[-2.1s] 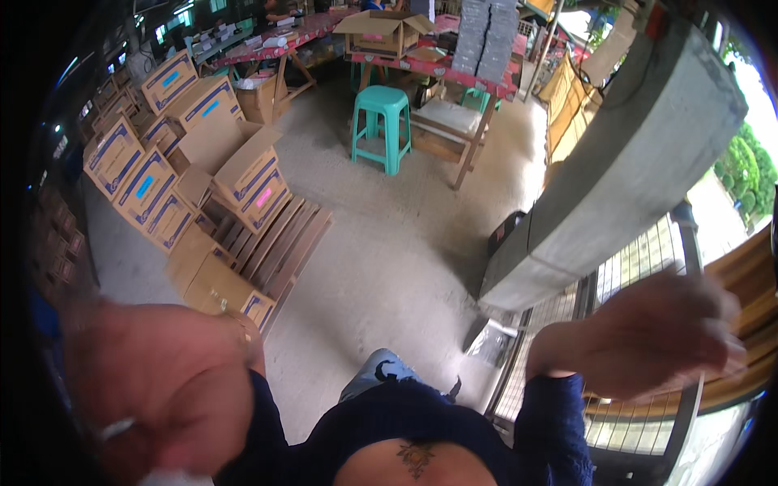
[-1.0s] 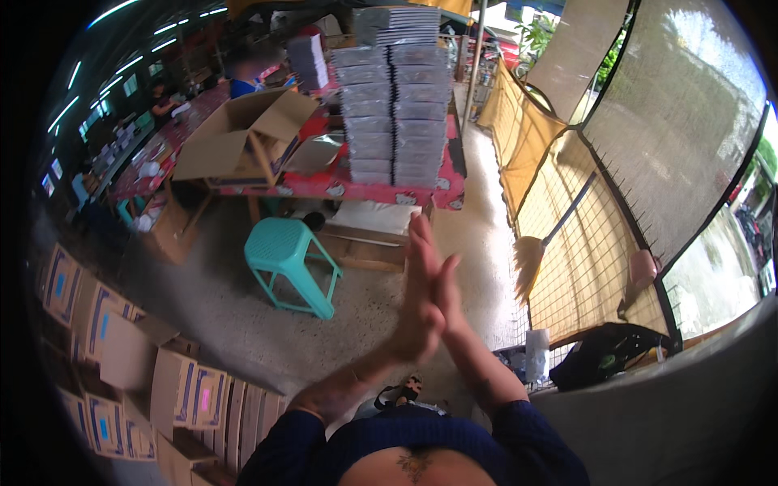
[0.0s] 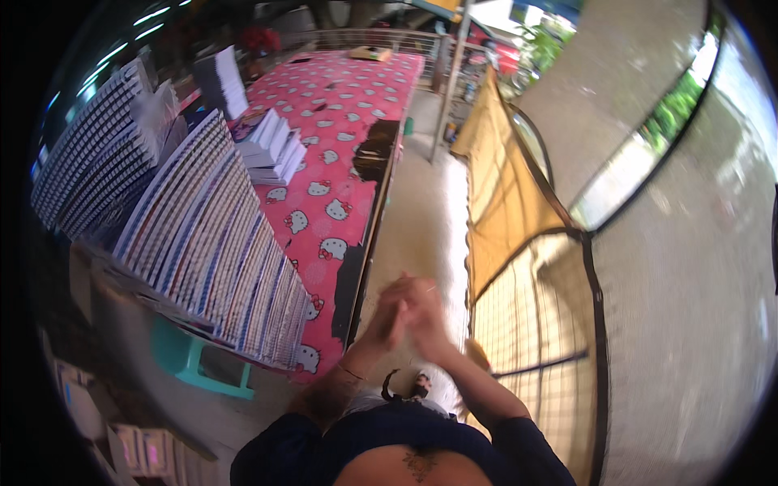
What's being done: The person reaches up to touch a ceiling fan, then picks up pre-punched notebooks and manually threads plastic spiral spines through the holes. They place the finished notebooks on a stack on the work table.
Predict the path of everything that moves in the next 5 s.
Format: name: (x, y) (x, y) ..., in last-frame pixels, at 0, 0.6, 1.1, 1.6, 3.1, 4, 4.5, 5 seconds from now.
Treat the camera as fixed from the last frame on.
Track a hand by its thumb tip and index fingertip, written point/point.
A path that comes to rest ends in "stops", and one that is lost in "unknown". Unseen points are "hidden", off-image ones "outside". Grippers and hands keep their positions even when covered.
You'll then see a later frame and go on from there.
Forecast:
bundle of black plastic spirals: hidden (167, 197) (167, 197) (167, 197) (167, 197) (167, 197) (164, 198) (184, 181)
left hand: (394, 292)/(422, 290) (358, 181)/(340, 173) (344, 222)/(328, 213) (336, 221)/(324, 215) (195, 204)/(185, 201) (187, 192)/(180, 196) (180, 207)/(156, 208) (190, 202)/(173, 202)
right hand: (426, 293)/(421, 287) (415, 118)/(392, 118) (337, 11)/(335, 1) (274, 5)/outside (348, 168)/(343, 162) (354, 168)/(352, 161) stops

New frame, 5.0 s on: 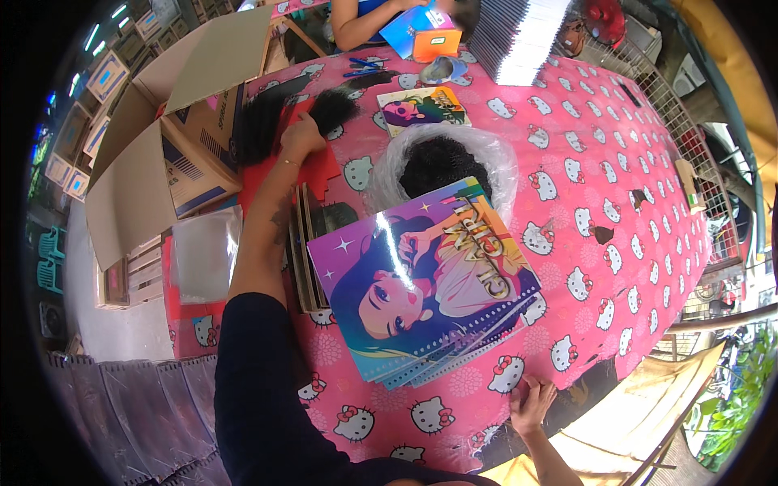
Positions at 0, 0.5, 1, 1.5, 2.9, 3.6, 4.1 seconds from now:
bundle of black plastic spirals: (326, 115) (289, 62) (331, 460) (346, 402) (326, 411) stops
left hand: (321, 143)/(302, 117) (290, 113)/(271, 86) (352, 435)/(342, 427) (349, 408)/(319, 383) (492, 452)/(502, 430) unknown
right hand: (514, 392)/(528, 377) (511, 383)/(525, 367) (505, 375)/(515, 360) (504, 439)/(504, 436) (534, 352)/(527, 350) (443, 391)/(436, 388) (346, 421)/(343, 416)

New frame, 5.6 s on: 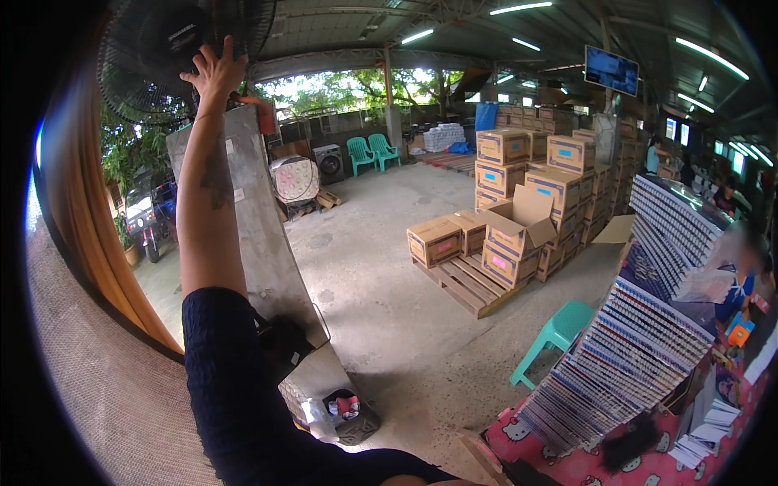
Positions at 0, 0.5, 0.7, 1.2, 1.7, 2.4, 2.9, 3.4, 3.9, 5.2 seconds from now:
left hand: (240, 56)/(225, 37) (232, 62)/(214, 42) (232, 65)/(209, 49) (264, 190)/(252, 169) outside outside outside outside outside outside
right hand: (514, 437)/(510, 438) (521, 446)/(517, 448) (530, 459)/(526, 460) outside unknown

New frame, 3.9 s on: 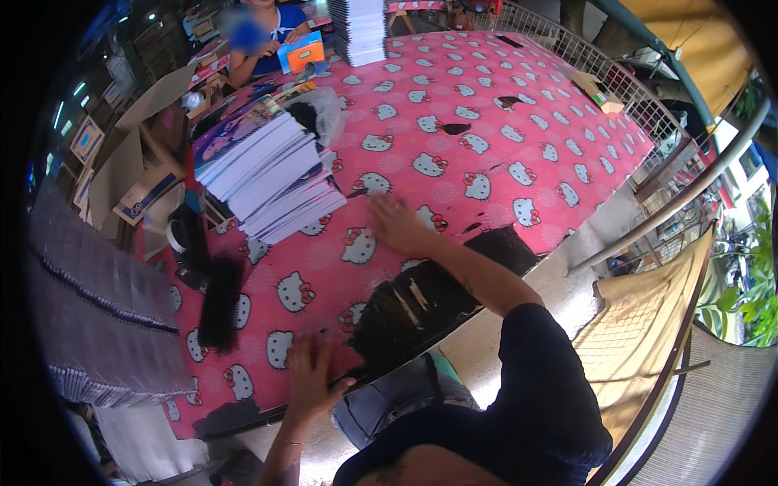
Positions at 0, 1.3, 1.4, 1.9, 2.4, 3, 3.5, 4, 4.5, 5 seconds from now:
stack of unbound punched notebooks: (267, 173) (267, 173) (267, 173) (267, 173) (267, 173) (271, 172) (269, 179) (261, 190) stops
blue and pink Glam Girl notebook: hidden hidden hidden hidden hidden hidden hidden (248, 147) (380, 314) (382, 276)
dark wooden binding stand: (216, 209) (216, 209) (216, 209) (216, 209) (216, 209) (216, 209) (216, 209) (216, 209) (216, 209) (217, 181)
left hand: (354, 381)/(326, 339) (338, 369)/(319, 338) (336, 365)/(319, 337) (591, 347)/(597, 311) (486, 285)/(493, 238) (203, 156)/(220, 156) (215, 173)/(230, 167) (247, 184)/(246, 169) (294, 272)/(292, 254) (223, 190)/(209, 194)
right hand: (376, 229)/(379, 202) (601, 225)/(592, 235) (616, 249)/(587, 239) (624, 323)/(602, 297) (529, 243)/(478, 209) (290, 111)/(294, 118) (300, 138)/(316, 142) (311, 156)/(325, 120) (402, 292)/(401, 280) (424, 274)/(425, 262)

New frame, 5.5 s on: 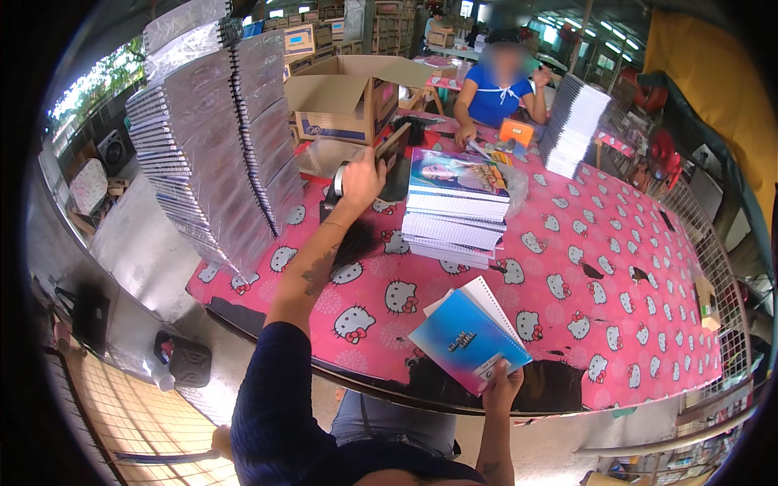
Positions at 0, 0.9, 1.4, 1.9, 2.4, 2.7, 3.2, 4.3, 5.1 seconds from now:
blue and pink Glam Girl notebook: (469, 339) (567, 331) (561, 334) (573, 344) (555, 324) (491, 290) (479, 295) (459, 302) (467, 333)
dark wooden binding stand: (391, 156) (430, 350) (429, 348) (432, 363) (432, 363) (432, 363) (432, 363) (432, 363) (448, 367)
blue pens: hidden hidden hidden (461, 270) (349, 237) (306, 224) stops
left hand: (381, 162)/(372, 157) (388, 325)/(389, 309) (458, 306)/(469, 302) (430, 254)/(444, 250) (314, 211)/(308, 205) (441, 304)/(449, 252) (440, 294)/(436, 292) (441, 346)/(458, 310) (396, 298)/(383, 272)
right hand: (499, 362)/(501, 355) (595, 367)/(595, 360) (590, 371)/(591, 362) (597, 381)/(596, 372) (591, 362)/(594, 351) (541, 305)/(542, 294) (497, 308)/(501, 296) (486, 339)/(503, 315) (490, 347)/(502, 333)

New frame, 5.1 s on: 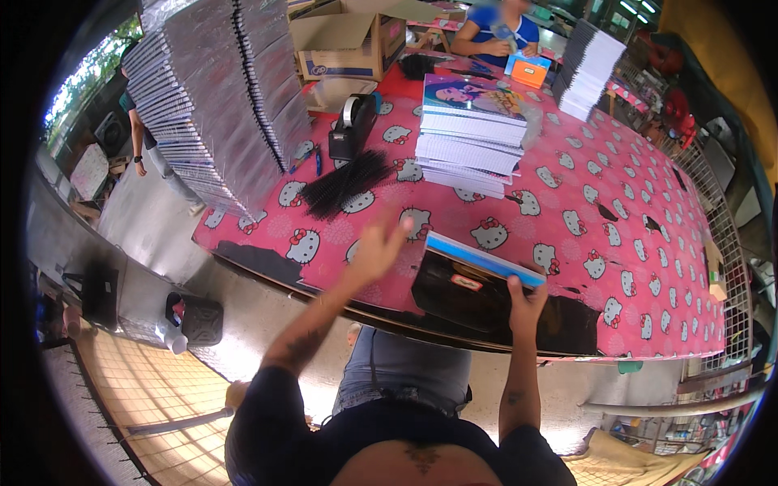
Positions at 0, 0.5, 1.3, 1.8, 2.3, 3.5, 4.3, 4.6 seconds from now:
blue and pink Glam Girl notebook: (484, 261) (501, 276) (521, 277) (544, 285) (549, 287) (539, 284) (530, 284) (531, 287)
dark wooden binding stand: (468, 292) (489, 301) (507, 311) (526, 314) stops
single black plastic spiral: hidden hidden (462, 233) (467, 246) (462, 240) (459, 228) (492, 250) (527, 281)
left hand: (410, 224)/(396, 199) (368, 202)/(375, 185) (471, 247)/(480, 227) (489, 262)/(496, 247) (481, 255)/(485, 244) (494, 300)/(505, 252) (500, 309)/(526, 263) (496, 337)/(533, 301)
right hand: (508, 276)/(519, 263) (522, 294)/(536, 282) (543, 297)/(557, 288) (559, 306)/(568, 300) (519, 281)/(534, 262) (533, 281)/(533, 268) (531, 289)/(536, 270) (556, 300)/(592, 270)

